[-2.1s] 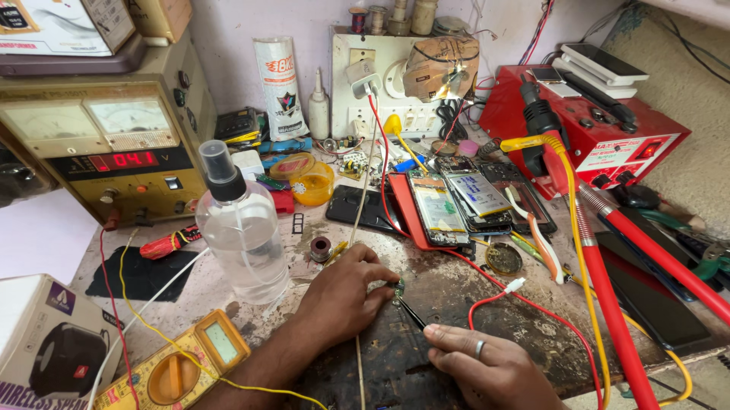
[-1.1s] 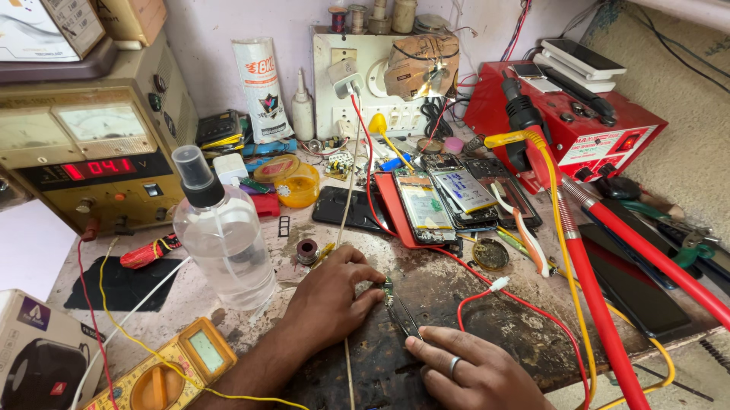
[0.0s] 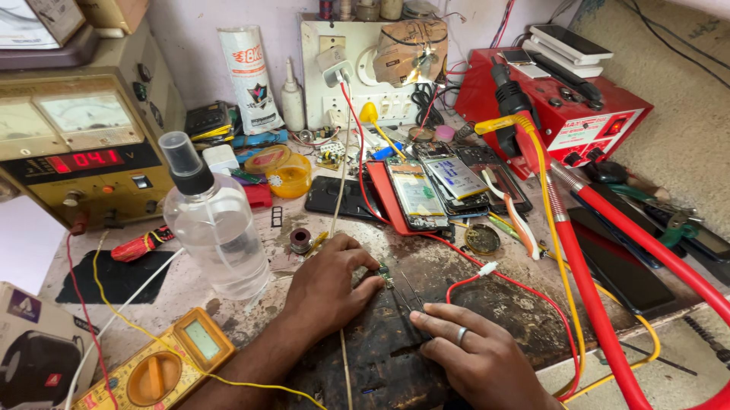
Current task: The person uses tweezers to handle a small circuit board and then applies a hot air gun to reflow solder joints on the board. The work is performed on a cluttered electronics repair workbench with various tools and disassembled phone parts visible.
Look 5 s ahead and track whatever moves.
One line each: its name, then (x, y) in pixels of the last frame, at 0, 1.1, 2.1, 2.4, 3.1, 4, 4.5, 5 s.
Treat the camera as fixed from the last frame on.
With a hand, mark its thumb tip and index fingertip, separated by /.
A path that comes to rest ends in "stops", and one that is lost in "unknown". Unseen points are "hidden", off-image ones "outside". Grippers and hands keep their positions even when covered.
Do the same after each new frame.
black metal tweezers: (412, 305) (435, 270) (361, 218) (355, 220) (350, 214) (337, 218) (376, 232) (386, 235)
red and black hot air gun: (525, 133) (525, 133) (528, 116) (625, 75) (551, 272) (489, 212) (469, 176) (472, 177)
left hand: (380, 284)/(372, 271) (424, 273)/(424, 247) (384, 233)/(382, 221) (377, 230)/(375, 222) (362, 211)/(375, 204) (350, 220)/(356, 237) (391, 295)/(363, 259) (397, 293)/(377, 263)
right hand: (445, 354)/(434, 348) (448, 281)/(464, 259) (563, 128)/(547, 125) (661, 108)/(638, 100) (607, 295)/(578, 255) (489, 203)/(542, 151) (461, 167)/(485, 123) (462, 173)/(485, 133)

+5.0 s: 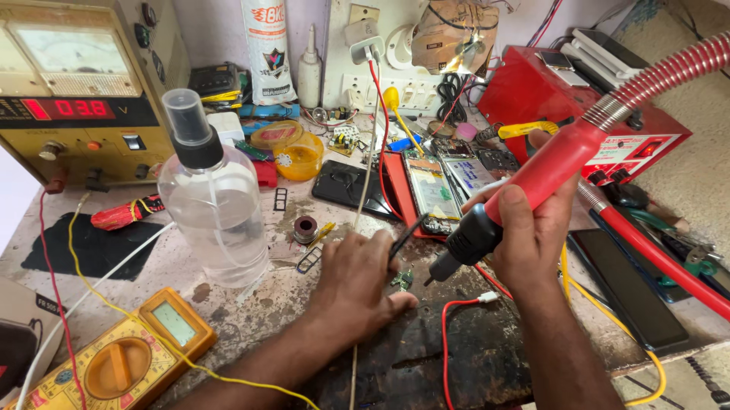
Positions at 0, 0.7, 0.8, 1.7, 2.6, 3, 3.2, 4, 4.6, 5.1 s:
black metal tweezers: (403, 239) (418, 243) (418, 243) (381, 215) (375, 222) (375, 221) (377, 222) (377, 223) (377, 225) (382, 229)
red and black hot air gun: (522, 192) (537, 188) (536, 187) (512, 183) stops
left hand: (409, 304)/(388, 268) (426, 290)/(404, 250) (419, 287)/(404, 253) (395, 222)/(398, 207) (391, 227)/(390, 226) (392, 228)/(392, 227) (394, 230)/(393, 229) (396, 235)/(394, 231) (395, 234)/(389, 226) (397, 243)/(394, 237)
right hand: (511, 186)/(540, 143) (533, 176)/(559, 140) (534, 175)/(558, 141) (501, 175)/(542, 138) (494, 174)/(537, 138) (490, 180)/(537, 136) (490, 175)/(535, 138) (491, 176)/(535, 139) stops

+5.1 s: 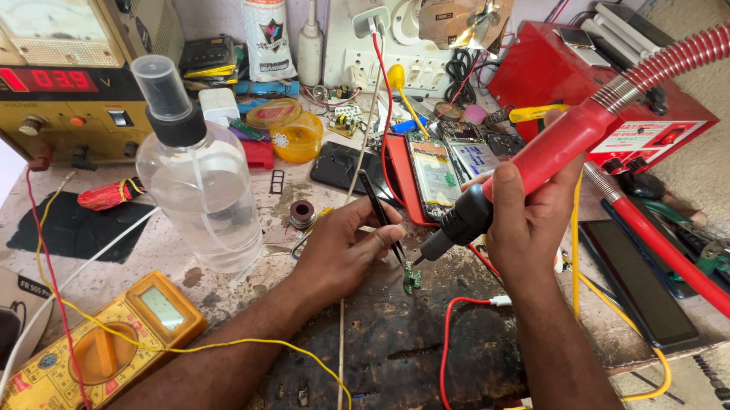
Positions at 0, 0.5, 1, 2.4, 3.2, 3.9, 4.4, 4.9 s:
black metal tweezers: (382, 216) (369, 216) (374, 216) (367, 246) (370, 250) (379, 252) (371, 253) (368, 254)
left hand: (398, 231)/(394, 225) (392, 229)/(382, 218) (386, 224)/(374, 219) (352, 254)/(363, 241) (360, 252)/(366, 247) (361, 253)/(363, 257) (368, 263)/(369, 253) (357, 262)/(362, 251)

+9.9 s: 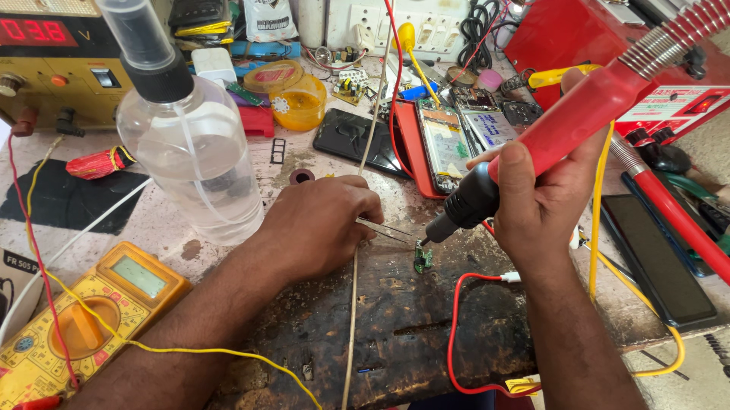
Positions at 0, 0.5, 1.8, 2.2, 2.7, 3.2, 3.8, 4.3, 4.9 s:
right hand: (512, 144)/(584, 91) (513, 148)/(578, 91) (521, 147)/(588, 97) (519, 149)/(585, 97) (527, 146)/(603, 96) (522, 145)/(592, 98) (520, 142)/(586, 93) (517, 145)/(583, 96) (516, 148)/(589, 97)

